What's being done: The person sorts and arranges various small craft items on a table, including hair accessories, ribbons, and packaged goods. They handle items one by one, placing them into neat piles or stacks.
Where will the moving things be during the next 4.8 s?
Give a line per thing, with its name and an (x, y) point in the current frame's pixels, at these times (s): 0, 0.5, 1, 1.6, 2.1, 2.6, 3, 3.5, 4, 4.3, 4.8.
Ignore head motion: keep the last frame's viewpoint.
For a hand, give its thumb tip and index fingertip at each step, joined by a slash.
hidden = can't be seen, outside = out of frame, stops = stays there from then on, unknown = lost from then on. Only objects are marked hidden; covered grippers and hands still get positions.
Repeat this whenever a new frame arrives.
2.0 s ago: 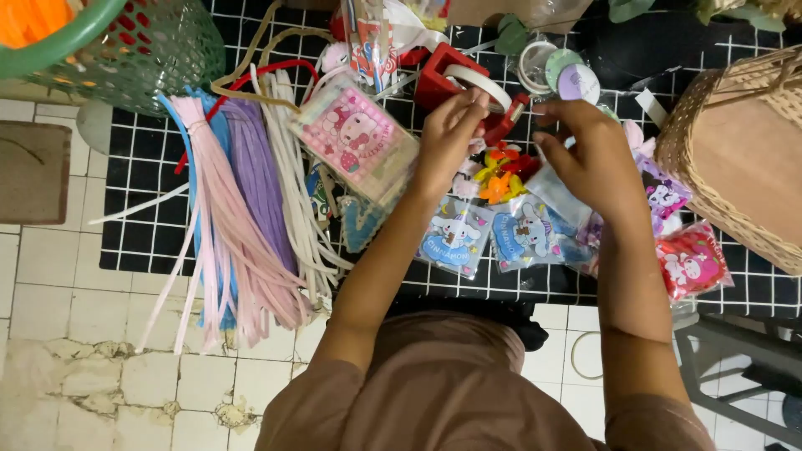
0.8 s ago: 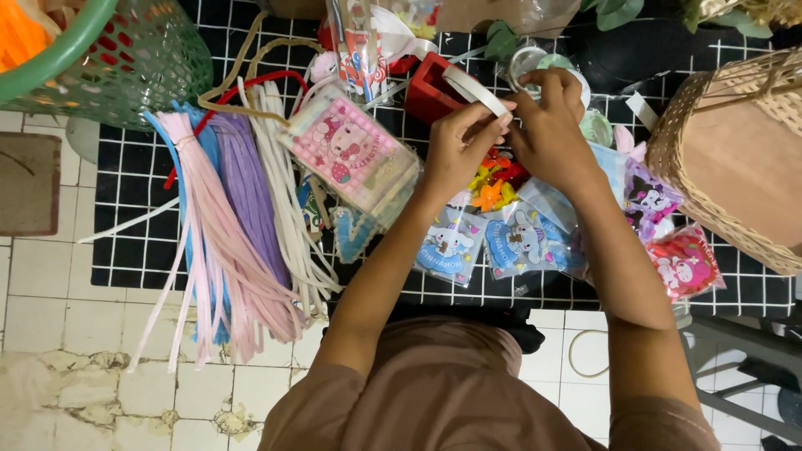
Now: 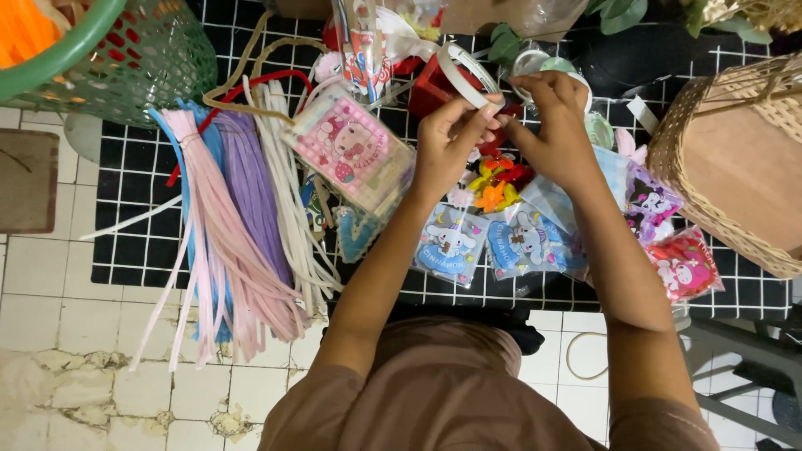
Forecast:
white tape roll: (470, 78) (477, 87) stops
left hand: (489, 112)/(499, 98) (498, 123)/(505, 112) (498, 117)/(501, 121) (506, 118)/(500, 128) (506, 116)/(498, 120) stops
right hand: (503, 119)/(510, 79) (515, 120)/(513, 118) (525, 125)/(522, 126) (527, 133)/(520, 136) (524, 123)/(524, 137) (520, 120)/(518, 135) (511, 118)/(504, 127) (510, 124)/(500, 126) (512, 124)/(503, 132) (509, 127)/(504, 136) (515, 132)/(508, 140)

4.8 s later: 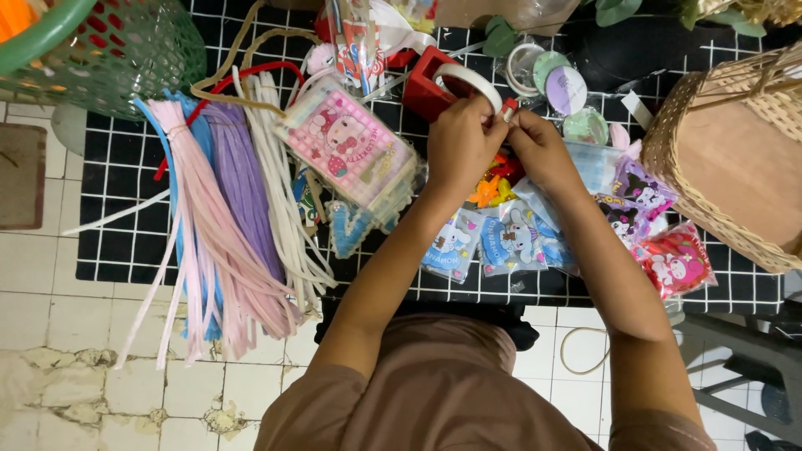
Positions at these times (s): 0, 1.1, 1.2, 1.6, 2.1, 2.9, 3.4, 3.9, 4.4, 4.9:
left hand: (501, 117)/(492, 122) (500, 115)/(493, 117) (501, 116)/(494, 120) (504, 118)/(493, 117) (447, 186)/(436, 162) (428, 213)/(423, 180) (423, 217)/(417, 192) (427, 224)/(435, 204) (432, 227)/(432, 202) (423, 227)/(425, 200)
right hand: (511, 132)/(504, 140) (483, 156)/(486, 155) (495, 149)/(491, 147) (507, 145)/(508, 153) (478, 210)/(511, 164) (467, 236)/(496, 201) (491, 227)/(559, 197) (492, 221)/(560, 201) (489, 221)/(551, 203) (473, 234)/(512, 219)

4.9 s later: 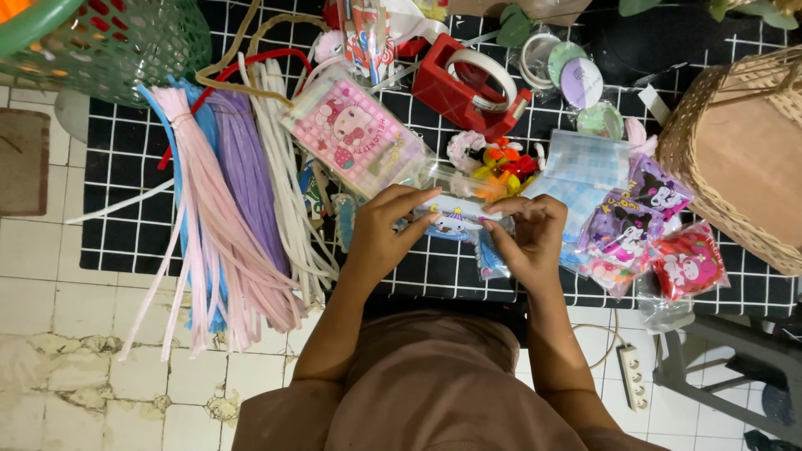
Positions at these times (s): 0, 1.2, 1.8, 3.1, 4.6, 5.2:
blue Cinnamoroll packet: (457, 218) (466, 218) (470, 203) (462, 197) (457, 207) (451, 207)
left hand: (436, 215)/(439, 187) (434, 217)/(434, 208) (432, 195)/(430, 173) (437, 196)/(451, 189) (463, 235)/(454, 171) (458, 234)/(461, 169)
right hand: (486, 224)/(529, 208) (501, 214)/(533, 198) (508, 207)/(538, 207) (448, 239)/(453, 241) (486, 209)/(489, 222) (454, 220)/(465, 220)

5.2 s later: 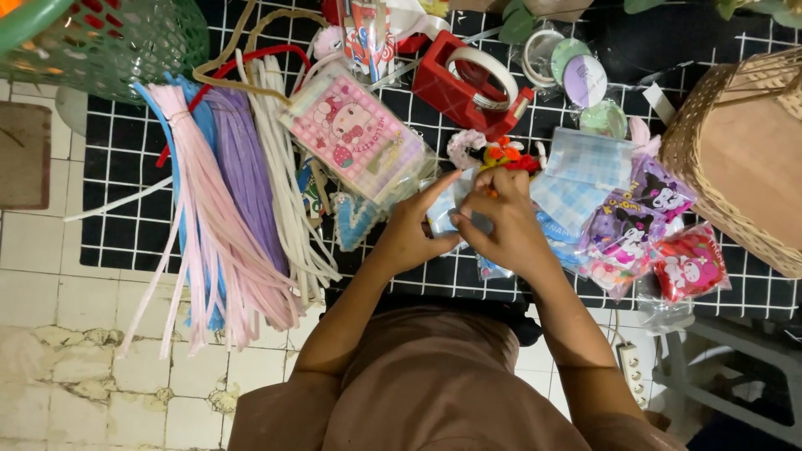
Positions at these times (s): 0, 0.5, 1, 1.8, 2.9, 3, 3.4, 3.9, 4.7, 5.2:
blue Cinnamoroll packet: (451, 205) (452, 204) (452, 205) (452, 203) (457, 214) (457, 215) (450, 216) (484, 209) (474, 214) (465, 215)
left hand: (458, 233)/(462, 167) (456, 234)/(462, 165) (453, 231)/(461, 164) (448, 231)/(463, 163) (459, 234)/(456, 167) (457, 236)/(450, 172) (459, 232)/(437, 163) (453, 231)/(419, 153) (438, 196)/(441, 180) (421, 189)/(430, 178)
right hand: (454, 219)/(465, 219) (452, 215)/(469, 216) (453, 217)/(474, 216) (448, 224)/(477, 216) (509, 205)/(532, 170) (510, 210)/(519, 179) (459, 235)/(455, 223) (494, 216)/(489, 195) (479, 202)/(477, 193) (486, 199)/(477, 189)

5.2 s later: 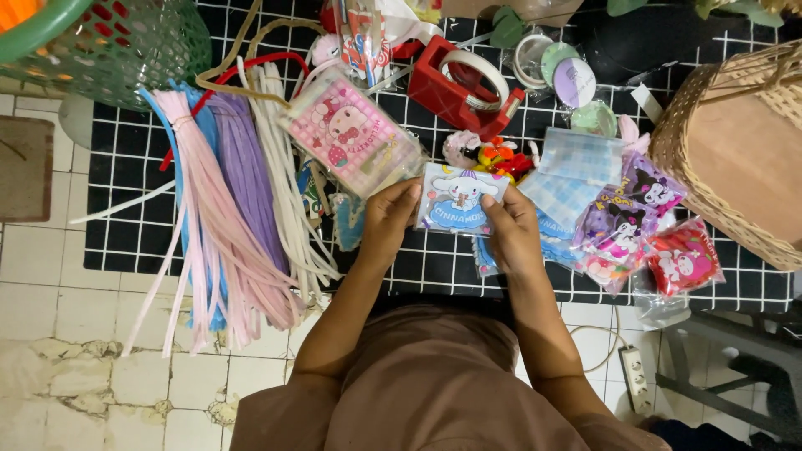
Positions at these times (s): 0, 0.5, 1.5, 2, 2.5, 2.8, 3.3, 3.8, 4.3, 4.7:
blue Cinnamoroll packet: (461, 200) (465, 200) (563, 198) (605, 196) (617, 206) stops
left hand: (419, 185)/(428, 175) (427, 195)/(424, 182) (463, 220)/(464, 194) (476, 240)/(483, 215) (481, 257)/(485, 220) (486, 265)/(494, 226) (512, 279)/(506, 221) (563, 240)/(575, 189) (568, 252)/(572, 199) (567, 252)/(571, 198)
right hand: (482, 193)/(473, 183) (483, 190)/(477, 181) (590, 210)/(629, 186) (634, 205)/(691, 188) (514, 213)/(524, 182) (510, 207)/(522, 175) (526, 210)/(543, 179) (569, 194)/(578, 167) (643, 148)/(642, 111) (636, 147)/(636, 109)

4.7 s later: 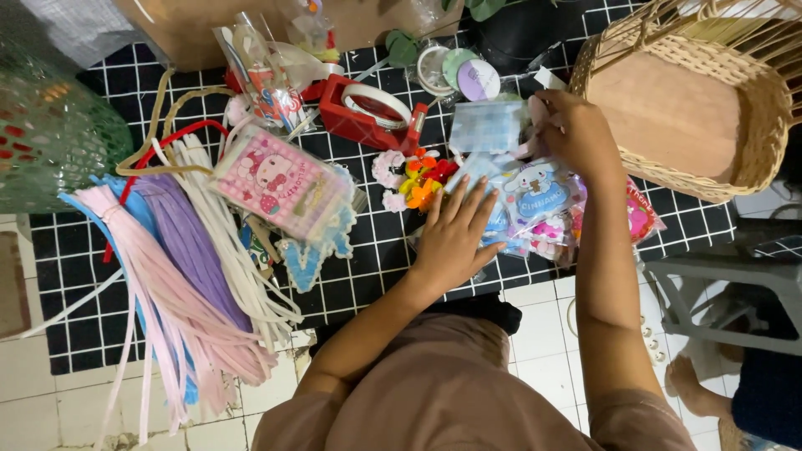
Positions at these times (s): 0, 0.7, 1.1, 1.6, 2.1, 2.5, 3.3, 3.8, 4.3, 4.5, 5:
pink pipe-cleaner flower: (539, 123) (565, 129) (478, 184) (376, 215) (371, 212) (376, 210) (379, 181) (328, 189) (345, 180) stops
stack of pink My Melody bags: (279, 182) (279, 182) (279, 182) (279, 182) (279, 182) (274, 178) (266, 174) (256, 174) (267, 181) stops
left hand: (506, 243)/(496, 193) (504, 245)/(493, 192) (476, 248)/(452, 190) (376, 224)/(372, 210) (373, 233)/(327, 202) (343, 226)/(311, 194) (283, 226)/(279, 200) (266, 232)/(259, 205) (343, 226)/(298, 194) (416, 219)/(388, 183) (412, 205)/(399, 166)
right hand: (546, 129)/(535, 96) (587, 122)/(608, 93) (513, 163)/(540, 129) (412, 202)/(415, 185) (407, 204)/(413, 198) (411, 203)/(417, 196) (414, 191)/(424, 168) (357, 197)/(360, 169) (431, 188)/(443, 143) (432, 194)/(434, 141) (425, 193)/(424, 147)

